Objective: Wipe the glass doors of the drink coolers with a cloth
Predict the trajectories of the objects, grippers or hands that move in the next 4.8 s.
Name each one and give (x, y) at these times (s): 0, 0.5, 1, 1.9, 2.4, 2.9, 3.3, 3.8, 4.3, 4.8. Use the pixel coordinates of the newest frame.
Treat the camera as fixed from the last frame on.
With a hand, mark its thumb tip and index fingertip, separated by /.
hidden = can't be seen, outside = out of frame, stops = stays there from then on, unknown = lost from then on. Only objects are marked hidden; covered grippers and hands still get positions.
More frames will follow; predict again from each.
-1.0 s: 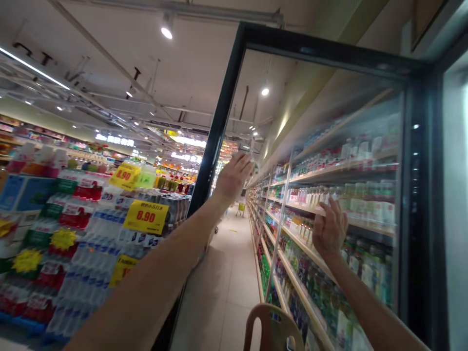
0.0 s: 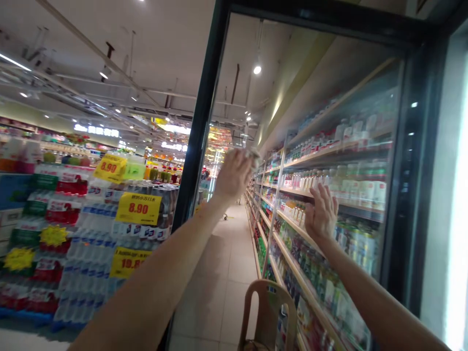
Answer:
crumpled whitish cloth: (247, 159) (252, 164) (251, 164) (247, 179) (246, 180) (255, 172) (274, 217) (245, 203) (236, 210) (238, 205)
left hand: (253, 174)/(256, 161) (254, 177)/(260, 165) (256, 180)/(261, 168) (247, 195)/(253, 183) (250, 198)/(255, 186) (260, 193)/(267, 181) (267, 226)/(276, 218) (242, 220)/(250, 209) (235, 232)/(243, 220) (238, 229)/(247, 217)

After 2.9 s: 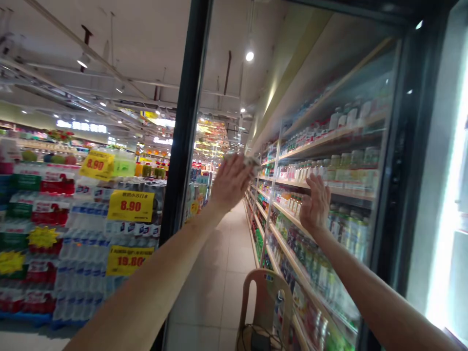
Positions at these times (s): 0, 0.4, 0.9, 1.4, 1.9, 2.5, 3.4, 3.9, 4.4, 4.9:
crumpled whitish cloth: (247, 164) (267, 209) (238, 196) (229, 204) (231, 199) (280, 227) (260, 172) (299, 192) (338, 198) (381, 204)
left hand: (253, 186)/(260, 173) (260, 219)/(270, 211) (235, 214)/(243, 202) (228, 226)/(236, 213) (231, 223)/(240, 211) (269, 230)/(280, 223) (241, 197)/(246, 177) stops
right hand: (305, 197)/(307, 179) (305, 197)/(305, 180) (304, 196)/(303, 181) (304, 197)/(304, 182) (305, 196)/(303, 182) (308, 199)/(309, 181) (249, 186)/(251, 174) (293, 195)/(295, 182) unknown

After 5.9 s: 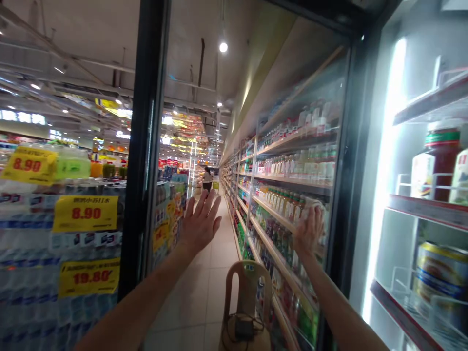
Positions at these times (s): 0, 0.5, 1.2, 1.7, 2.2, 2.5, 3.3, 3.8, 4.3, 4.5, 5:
crumpled whitish cloth: (313, 216) (300, 232) (305, 261) (280, 246) (273, 241) (311, 238) (269, 238) (265, 225) (245, 223) (283, 204) (241, 233)
left hand: (218, 217)/(222, 198) (219, 228)/(222, 209) (220, 232)/(223, 214) stops
right hand: (297, 221)/(307, 207) (285, 240)/(292, 225) (290, 263)/(301, 248) (267, 263)/(273, 246) (265, 256)/(268, 238) (293, 246)/(303, 231) (266, 252)/(266, 235) (268, 240)/(265, 222) (251, 240)/(243, 224) (267, 219)/(269, 202) (240, 254)/(231, 242)

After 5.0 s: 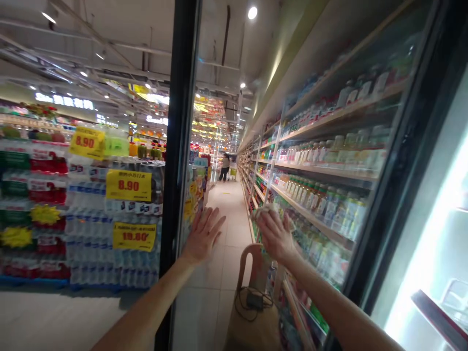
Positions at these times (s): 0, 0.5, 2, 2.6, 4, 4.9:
crumpled whitish cloth: (265, 214) (237, 223) (215, 192) (238, 165) (341, 185) (358, 147)
left hand: (220, 227)/(227, 213) (210, 228)/(223, 215) (198, 240)/(197, 222) (211, 222)/(205, 204) (218, 204)/(217, 185) (231, 190)/(230, 168)
right hand: (263, 233)/(255, 221) (244, 242)/(231, 232) (217, 217)/(204, 204) (234, 185)/(225, 168) (329, 190)/(337, 175) (344, 158)/(352, 142)

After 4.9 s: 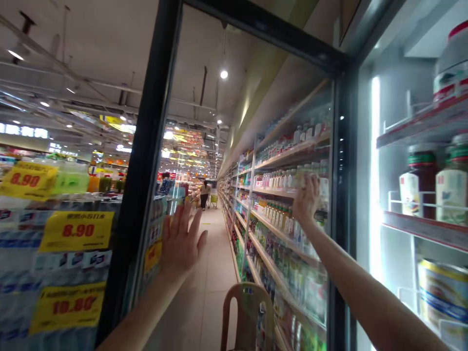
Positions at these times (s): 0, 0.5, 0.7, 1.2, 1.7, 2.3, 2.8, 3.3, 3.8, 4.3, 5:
crumpled whitish cloth: (308, 181) (292, 169) (274, 171) (262, 166) (222, 171) (214, 151) (223, 149) (273, 164) (268, 185) (265, 201) (323, 212)
black-framed glass cooler door: (244, 207) (244, 212) (245, 212) (245, 215) (245, 219) (247, 219) (250, 217) (248, 214) (247, 209) (244, 207) (243, 203)
left hand: (204, 230)/(202, 209) (203, 203)/(201, 183) (204, 195)/(201, 173) (204, 196)/(200, 176) (203, 197)/(196, 177) (195, 200)/(186, 179) (195, 200)/(183, 179) (202, 197)/(194, 178) (204, 200)/(202, 181) (206, 201)/(205, 180) (227, 217)/(223, 196)
right hand: (300, 191)/(304, 177) (282, 180)/(285, 166) (273, 187)/(269, 172) (264, 178)/(259, 164) (228, 185)/(218, 169) (207, 170)/(198, 153) (215, 170)/(208, 153) (260, 181)/(260, 165) (259, 202)/(257, 185) (265, 214)/(263, 197) (310, 214)/(315, 201)

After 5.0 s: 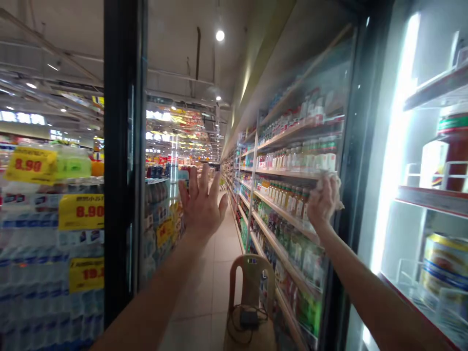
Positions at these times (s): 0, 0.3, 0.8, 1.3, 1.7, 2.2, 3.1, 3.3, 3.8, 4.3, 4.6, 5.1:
crumpled whitish cloth: (328, 188) (303, 193) (297, 211) (307, 203) (302, 206) (290, 226) (296, 210) (256, 225) (220, 217) (207, 241) (201, 267) (202, 269)
black-framed glass cooler door: (243, 179) (244, 180) (239, 179) (239, 177) (242, 181) (244, 182) (242, 186) (241, 190) (245, 183) (250, 183) stops
left hand: (226, 195)/(221, 173) (226, 195)/(220, 173) (224, 195)/(220, 174) (228, 226)/(229, 205) (228, 223)/(230, 203) (224, 224)/(227, 205) (218, 250)/(223, 231) (229, 252)/(230, 230) (225, 235)/(228, 217) (209, 263)/(214, 254) (195, 273)/(201, 266) (196, 276)/(204, 268)
right hand: (314, 191)/(321, 177) (299, 203)/(302, 187) (287, 223)/(290, 207) (289, 216)/(297, 199) (286, 218)/(289, 201) (275, 243)/(279, 225) (278, 231)/(282, 212) (256, 239)/(254, 216) (269, 208)/(270, 188) (267, 208)/(268, 190) (266, 209)/(266, 192) (263, 212)/(264, 195)

